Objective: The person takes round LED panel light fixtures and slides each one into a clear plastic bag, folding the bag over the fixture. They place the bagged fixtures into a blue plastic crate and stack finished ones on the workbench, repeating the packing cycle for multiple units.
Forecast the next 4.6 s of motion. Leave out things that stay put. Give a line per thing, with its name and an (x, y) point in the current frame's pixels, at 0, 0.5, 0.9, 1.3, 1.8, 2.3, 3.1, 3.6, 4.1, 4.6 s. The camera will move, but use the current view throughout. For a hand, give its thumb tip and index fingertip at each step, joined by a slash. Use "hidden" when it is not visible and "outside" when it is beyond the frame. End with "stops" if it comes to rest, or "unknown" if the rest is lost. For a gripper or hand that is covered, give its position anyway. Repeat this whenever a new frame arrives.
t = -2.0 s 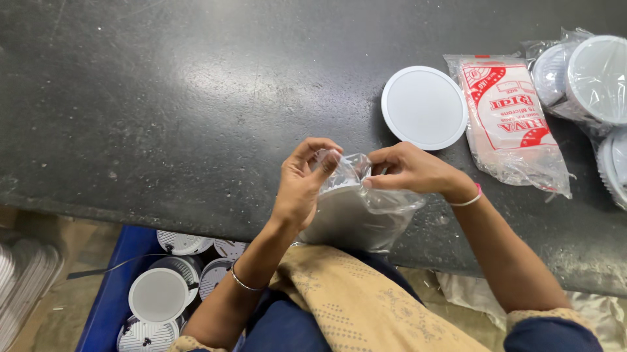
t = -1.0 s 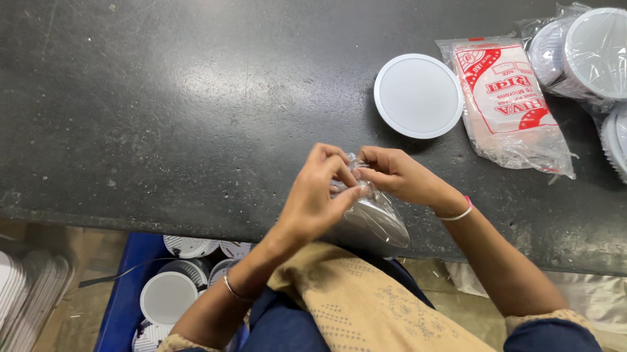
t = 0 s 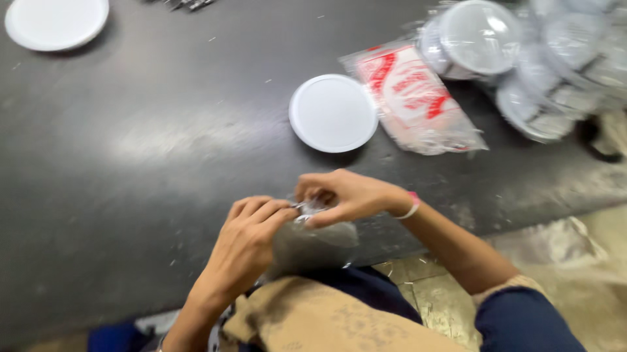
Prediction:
bagged round white LED panel light: (309, 240) (393, 48) (470, 18) (463, 32) stops
clear plastic bag: hidden hidden hidden hidden hidden (458, 154) (396, 152) (276, 163) (204, 247) (186, 236)
red-and-white packet of plastic bags: (409, 96) (409, 96) (409, 96) (409, 96) (412, 94) (394, 92) (412, 98) stops
left hand: (270, 228)/(292, 212) (225, 198)/(211, 179) (284, 203)/(277, 184) (371, 178)/(367, 156) (421, 155)/(432, 115) (403, 143)/(414, 116) (351, 133)/(347, 135) (194, 167)/(195, 162) (205, 190)/(209, 173) (143, 176)/(141, 173)
right hand: (312, 222)/(305, 204) (449, 94)/(468, 79) (477, 54)/(473, 48) (470, 113)/(472, 110) (426, 140)/(448, 130) (481, 174)/(482, 175) (449, 133)/(454, 117) (341, 117)/(342, 107) (242, 199)/(217, 152) (215, 169)/(214, 164)

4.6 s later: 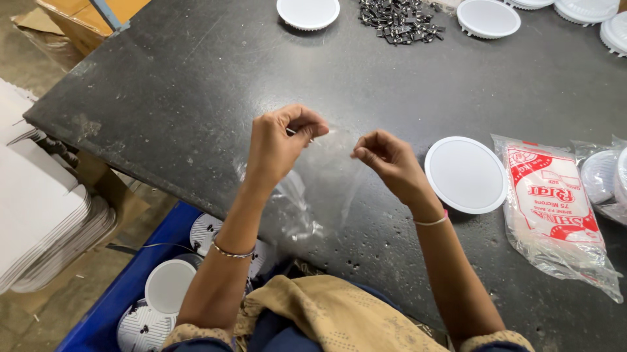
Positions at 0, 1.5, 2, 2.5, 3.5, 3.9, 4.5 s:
round white LED panel light: (465, 175) (465, 175) (464, 173) (467, 156) (354, 202) (355, 205) (383, 193)
clear plastic bag: (309, 186) (314, 83) (311, 154) (309, 155) (286, 198) (308, 180) (386, 197)
left hand: (320, 126)/(320, 124) (257, 106)/(275, 98) (310, 184)/(322, 173) (322, 180)/(338, 161) (354, 169)/(356, 139) (387, 167)/(385, 166) (356, 215)/(386, 196)
right hand: (359, 153)/(358, 150) (367, 74)/(354, 54) (440, 211)/(441, 180) (501, 184)/(495, 176) (396, 202)/(385, 196) (396, 213)/(389, 206) (409, 227)/(411, 213)

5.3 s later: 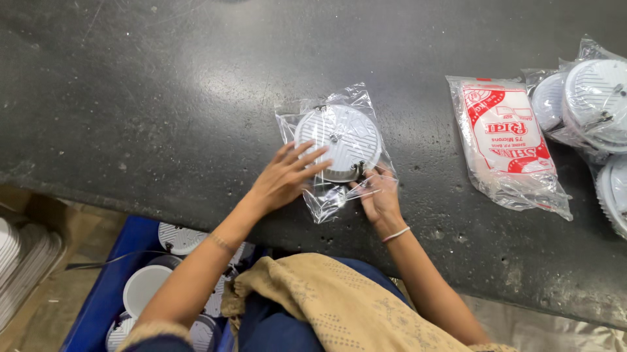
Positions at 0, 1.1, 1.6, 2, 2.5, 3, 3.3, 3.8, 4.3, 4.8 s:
round white LED panel light: (338, 143) (350, 220) (350, 223) (361, 228) (351, 231) (370, 233) (393, 223) outside (623, 104) (618, 103)
clear plastic bag: (335, 152) (349, 209) (349, 214) (361, 221) (350, 223) (364, 228) (385, 220) outside (615, 107) (613, 104)
left hand: (308, 187)/(325, 163) (338, 167)/(338, 171) (349, 169)/(341, 160) (382, 211)/(363, 178) (358, 190)/(354, 179) (345, 199)/(370, 195) (399, 191)/(401, 142) (428, 170)/(421, 135) (497, 209)/(512, 202) (488, 192)/(525, 179)
right hand: (367, 169)/(368, 158) (374, 189)/(358, 179) (362, 187)/(360, 194) (361, 184)/(357, 190) (363, 189)/(360, 198) (376, 203)/(368, 197) (413, 215)/(402, 194) outside outside/(626, 142) (516, 201)/(515, 191)

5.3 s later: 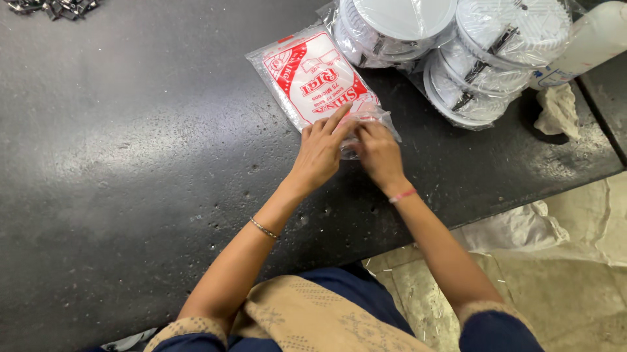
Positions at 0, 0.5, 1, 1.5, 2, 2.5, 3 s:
clear plastic bag: hidden (359, 150) (382, 163) (238, 217) (176, 231) (29, 237) (26, 240)
clear plastic bag: hidden hidden (388, 167) (262, 215) (263, 223) (217, 321) (197, 303)
red-and-white packet of plastic bags: (319, 85) (315, 97) (311, 104) stops
left hand: (331, 151)/(354, 121) (328, 169)/(349, 136) (368, 196)/(364, 132) (193, 160)/(198, 158) (94, 191)/(102, 217) outside outside
right hand: (358, 142)/(356, 131) (370, 148)/(364, 143) (418, 120)/(417, 129) (262, 153)/(265, 144) (277, 139)/(276, 147) (249, 330)/(239, 322) (246, 309)/(232, 297)

